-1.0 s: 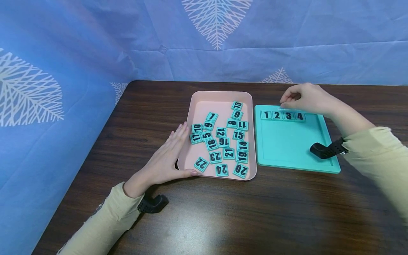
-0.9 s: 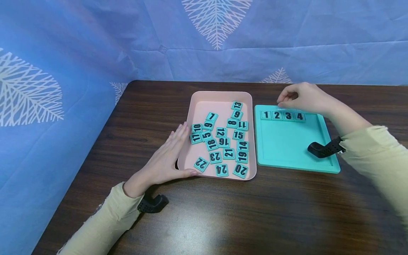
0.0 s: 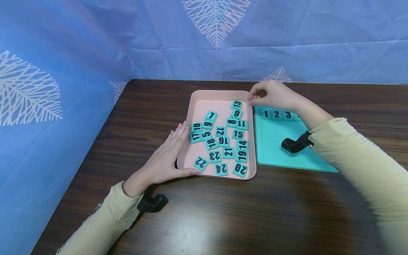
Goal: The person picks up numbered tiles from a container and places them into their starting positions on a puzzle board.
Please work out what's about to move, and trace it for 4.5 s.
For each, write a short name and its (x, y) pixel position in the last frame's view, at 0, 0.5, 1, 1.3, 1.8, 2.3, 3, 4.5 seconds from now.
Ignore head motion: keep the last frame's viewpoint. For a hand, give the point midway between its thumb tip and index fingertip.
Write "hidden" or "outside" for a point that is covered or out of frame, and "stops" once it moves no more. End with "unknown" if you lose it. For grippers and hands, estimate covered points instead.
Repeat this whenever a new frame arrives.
right hand: (253, 101) (241, 111) (231, 121) (228, 123) (223, 127) (223, 129) (227, 111) (232, 111)

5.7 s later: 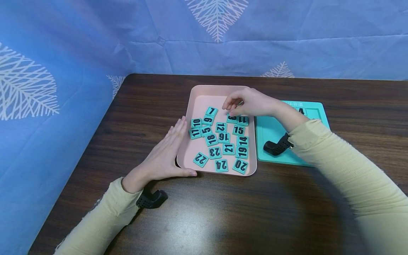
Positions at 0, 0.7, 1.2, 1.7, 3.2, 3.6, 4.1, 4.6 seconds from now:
teal number 5 tile: (206, 130) (206, 130) (206, 130) (206, 130) (209, 133) (226, 125) (279, 111) (309, 101)
right hand: (232, 112) (227, 112) (224, 116) (215, 124) (214, 131) (230, 122) (280, 106) (314, 101)

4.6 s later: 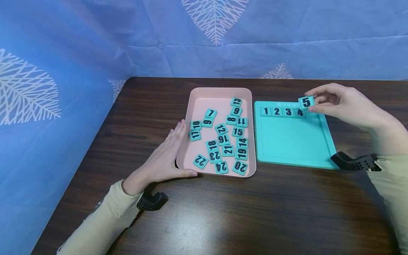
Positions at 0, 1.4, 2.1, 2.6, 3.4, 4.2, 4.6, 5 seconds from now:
teal number 5 tile: (307, 102) (312, 112) (312, 113) hidden hidden (312, 114) stops
right hand: (312, 102) (317, 113) (310, 110) (279, 108) (241, 110) (212, 122) stops

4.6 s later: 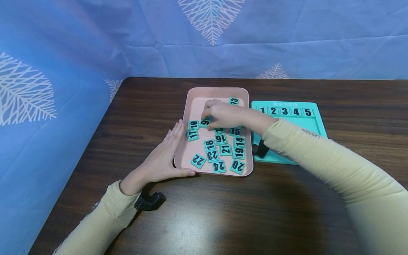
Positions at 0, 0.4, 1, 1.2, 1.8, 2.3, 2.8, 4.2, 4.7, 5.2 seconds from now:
teal number 6 tile: (205, 123) (207, 125) (206, 127) (206, 127) (209, 122) (230, 114) (258, 107) (263, 119) stops
right hand: (209, 126) (210, 124) (213, 127) (211, 129) (213, 122) (235, 112) (263, 102) (269, 115) stops

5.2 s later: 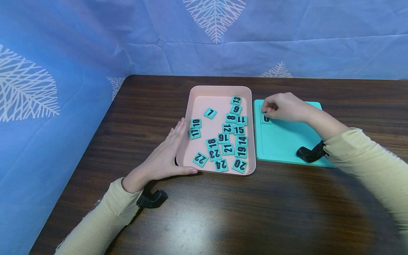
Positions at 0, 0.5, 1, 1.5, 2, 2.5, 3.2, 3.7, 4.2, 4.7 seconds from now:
teal number 7 tile: (210, 113) (210, 113) (210, 113) (210, 114) (211, 114) (214, 116) (239, 107) (268, 112) (278, 118) (278, 118)
right hand: (270, 113) (251, 102) (224, 109) (216, 117) (213, 116) (216, 118) (242, 108) (272, 112) (281, 118) (282, 119)

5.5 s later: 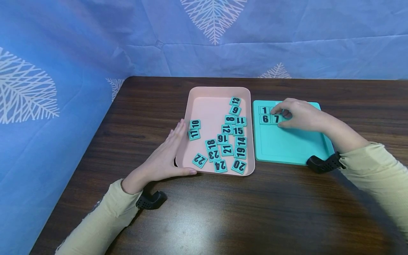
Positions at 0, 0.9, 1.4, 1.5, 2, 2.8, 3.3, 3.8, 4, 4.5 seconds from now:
teal number 8 tile: (230, 119) (230, 119) (230, 119) (230, 119) (230, 118) (230, 119) (231, 119) (234, 117) (239, 113) (265, 103)
right hand: (280, 120) (278, 119) (255, 107) (248, 109) (234, 116) (233, 120) (234, 117) (241, 113) (247, 109) (273, 99)

